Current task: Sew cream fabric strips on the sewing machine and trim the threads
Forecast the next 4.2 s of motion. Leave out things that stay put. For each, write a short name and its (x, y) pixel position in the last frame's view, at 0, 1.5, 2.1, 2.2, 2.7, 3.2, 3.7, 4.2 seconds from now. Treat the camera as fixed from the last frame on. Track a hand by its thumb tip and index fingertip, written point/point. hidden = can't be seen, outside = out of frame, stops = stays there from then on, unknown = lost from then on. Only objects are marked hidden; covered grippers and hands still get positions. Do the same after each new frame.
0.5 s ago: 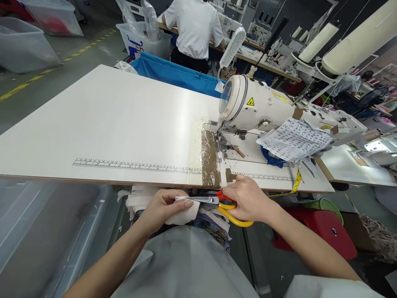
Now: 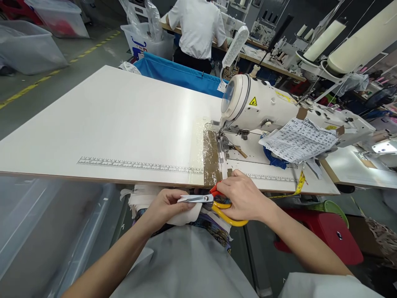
red and yellow scissors: (217, 201) (256, 154) stops
cream fabric strip: (185, 213) (176, 218) (164, 242) (171, 228) (162, 206) (166, 193) hidden hidden
cream fabric strip: hidden hidden hidden hidden hidden hidden (211, 217) (203, 229)
left hand: (196, 204)/(191, 209) (176, 215)/(173, 219) (162, 221)/(167, 217) (152, 216)/(158, 212) (133, 203)/(133, 199) (136, 202)/(137, 186) (215, 209)/(214, 218) (176, 228)/(158, 229)
right hand: (215, 205)/(226, 199) (209, 202)/(210, 212) (187, 222)/(176, 210) (196, 211)/(186, 200) (201, 208)/(195, 198) (220, 212)/(217, 206) (214, 221)/(215, 224) (231, 225)/(233, 230)

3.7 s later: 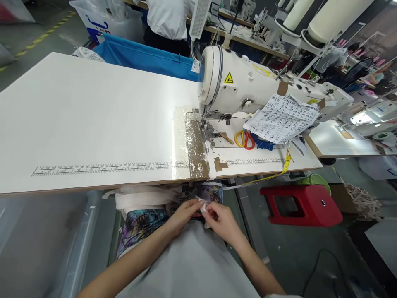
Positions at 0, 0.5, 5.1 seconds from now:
cream fabric strip: (203, 209) (191, 223) hidden
left hand: (205, 200)/(206, 209) (160, 228)/(141, 232) unknown
right hand: (206, 211)/(208, 215) (221, 214)/(224, 217) unknown

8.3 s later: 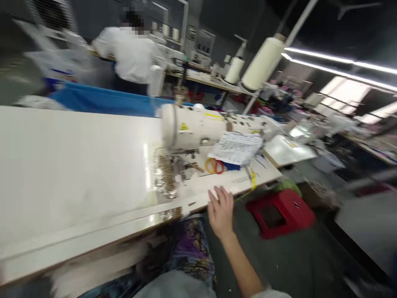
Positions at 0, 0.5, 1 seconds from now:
cream fabric strip: (140, 217) (177, 198) (155, 201)
right hand: (212, 203)/(209, 192) (213, 194)/(214, 183) (212, 202)/(212, 190)

